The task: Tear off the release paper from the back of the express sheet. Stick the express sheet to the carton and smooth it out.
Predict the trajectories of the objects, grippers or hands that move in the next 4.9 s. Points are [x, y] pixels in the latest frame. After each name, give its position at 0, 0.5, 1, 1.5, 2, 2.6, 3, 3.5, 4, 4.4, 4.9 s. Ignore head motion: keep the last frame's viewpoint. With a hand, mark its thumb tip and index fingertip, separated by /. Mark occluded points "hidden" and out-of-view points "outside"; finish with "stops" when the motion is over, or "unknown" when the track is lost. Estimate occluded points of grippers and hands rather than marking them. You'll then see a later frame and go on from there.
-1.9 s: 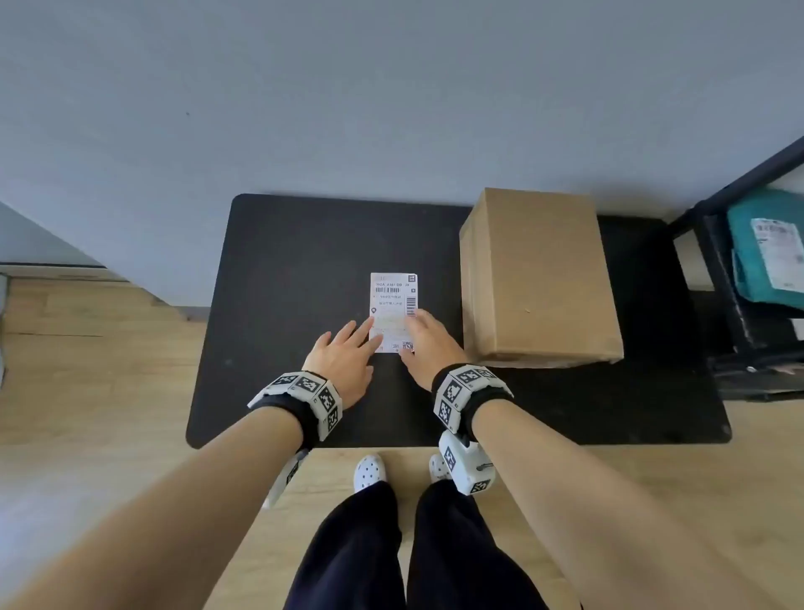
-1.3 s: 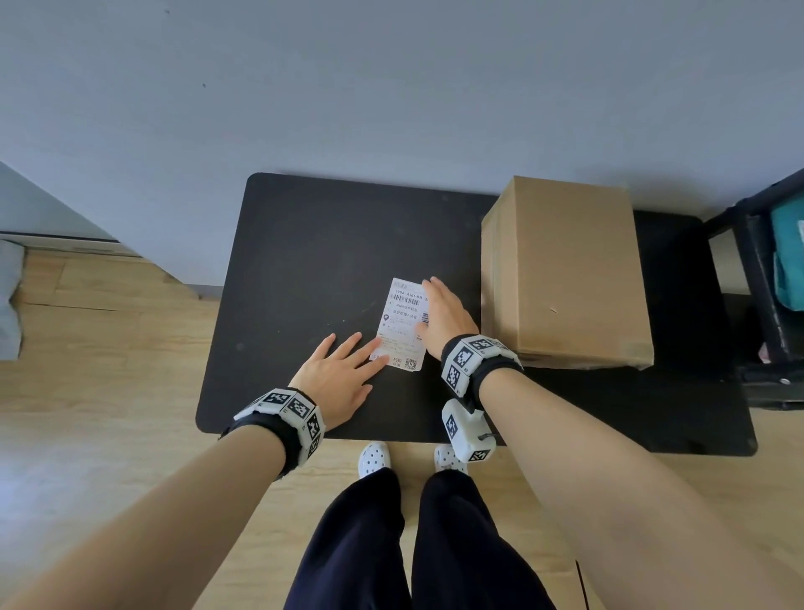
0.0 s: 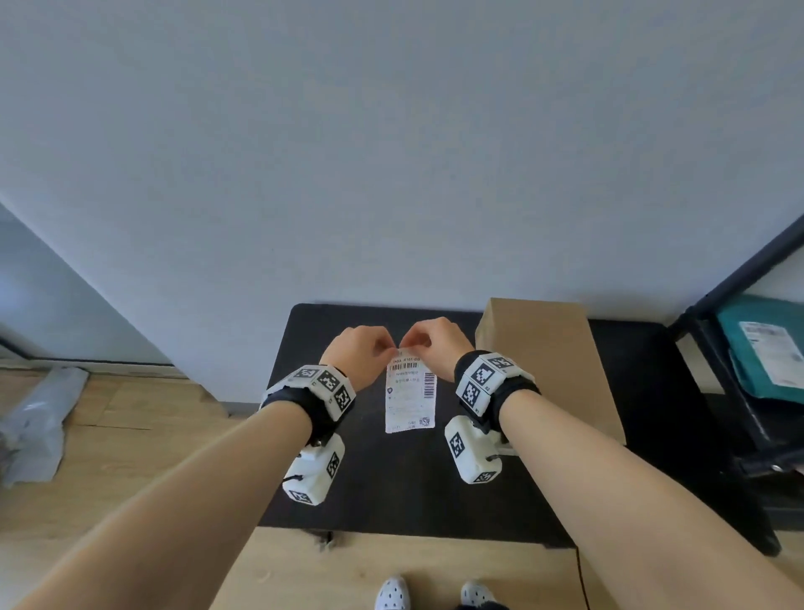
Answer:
white printed express sheet: [411, 392] [416, 336] [412, 348] [411, 349] [418, 336] [444, 308] [465, 310] [481, 320] [448, 299] [450, 278] [469, 318]
blank white release paper: hidden hidden hidden hidden [404, 324] [399, 325] [395, 334] [394, 366] [408, 369] stops
left hand: [394, 347]/[393, 352] [391, 294]/[394, 302] [395, 289]/[398, 298] [404, 291]/[409, 305] [396, 303]/[402, 316] [355, 333]/[367, 348] [344, 342]/[352, 353] [376, 354]/[379, 369] [466, 315]/[436, 302] [452, 292]/[437, 288] [464, 291]/[460, 290]
right hand: [407, 344]/[402, 347] [412, 301]/[405, 296] [403, 306]/[404, 301] [415, 301]/[410, 304] [430, 297]/[424, 302] [476, 289]/[470, 291] [517, 294]/[509, 296] [515, 298]/[509, 300] [472, 282]/[468, 284] [478, 268]/[472, 271] [505, 270]/[500, 275]

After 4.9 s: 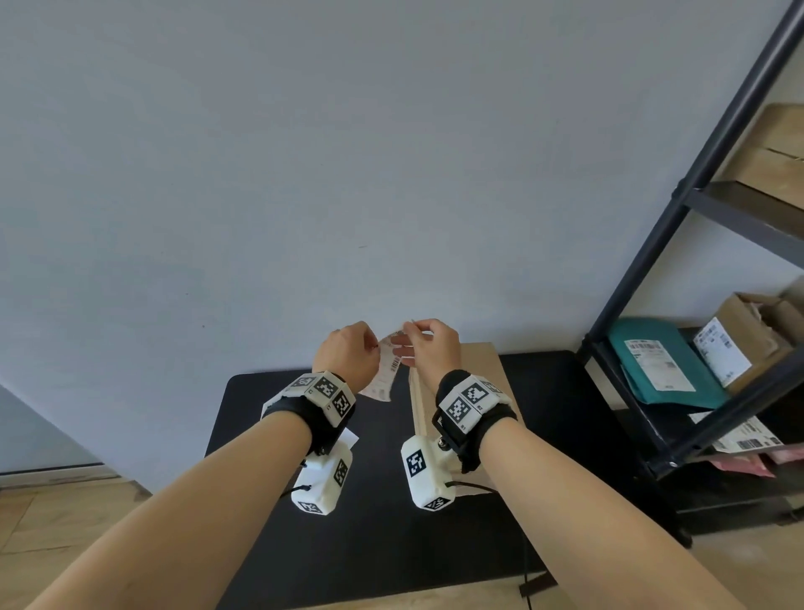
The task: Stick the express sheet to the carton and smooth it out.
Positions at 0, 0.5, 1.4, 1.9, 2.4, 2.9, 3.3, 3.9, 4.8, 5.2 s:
white printed express sheet: [386, 367] [445, 362] [468, 394] stops
left hand: [375, 344]/[374, 344] [420, 369]/[424, 363] [455, 404]/[433, 381] [454, 406]/[438, 380] [456, 408]/[441, 379] [468, 423]/[445, 367] [460, 430]/[440, 362] [453, 450]/[430, 373] stops
right hand: [407, 322]/[406, 326] [459, 368]/[464, 366] [481, 403]/[489, 392] [482, 405]/[486, 393] [487, 396]/[495, 389] [478, 394]/[471, 368] [474, 386]/[468, 361] [456, 406]/[441, 380] [511, 447]/[498, 417] [506, 437]/[491, 410]

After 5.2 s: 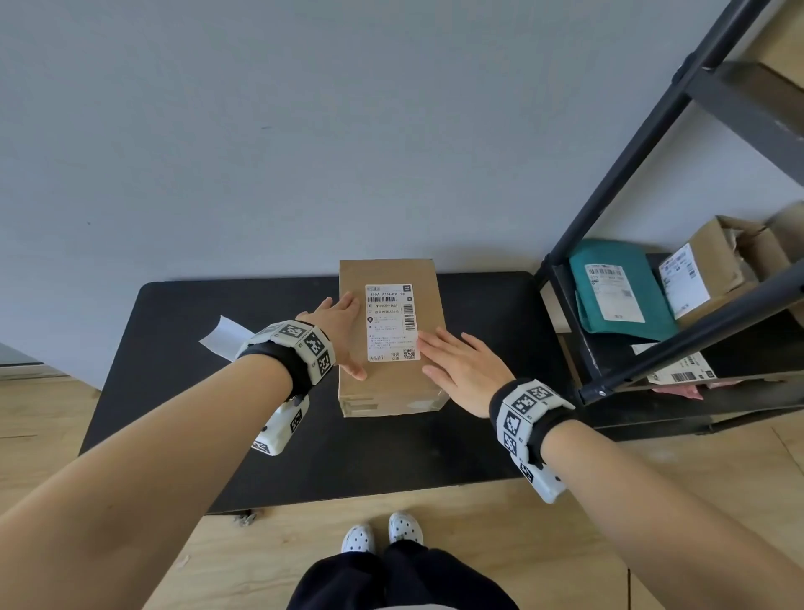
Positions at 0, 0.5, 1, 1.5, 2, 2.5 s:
left hand: [365, 380]/[358, 295] [362, 380]/[369, 286] [364, 380]/[365, 282] [364, 379]/[364, 292] [374, 362]/[381, 326] [379, 357]/[373, 309]
right hand: [426, 365]/[416, 336] [414, 302]/[408, 283] [384, 322]/[371, 293] [400, 337]/[388, 307] [413, 303]/[409, 280] [388, 354]/[406, 294]

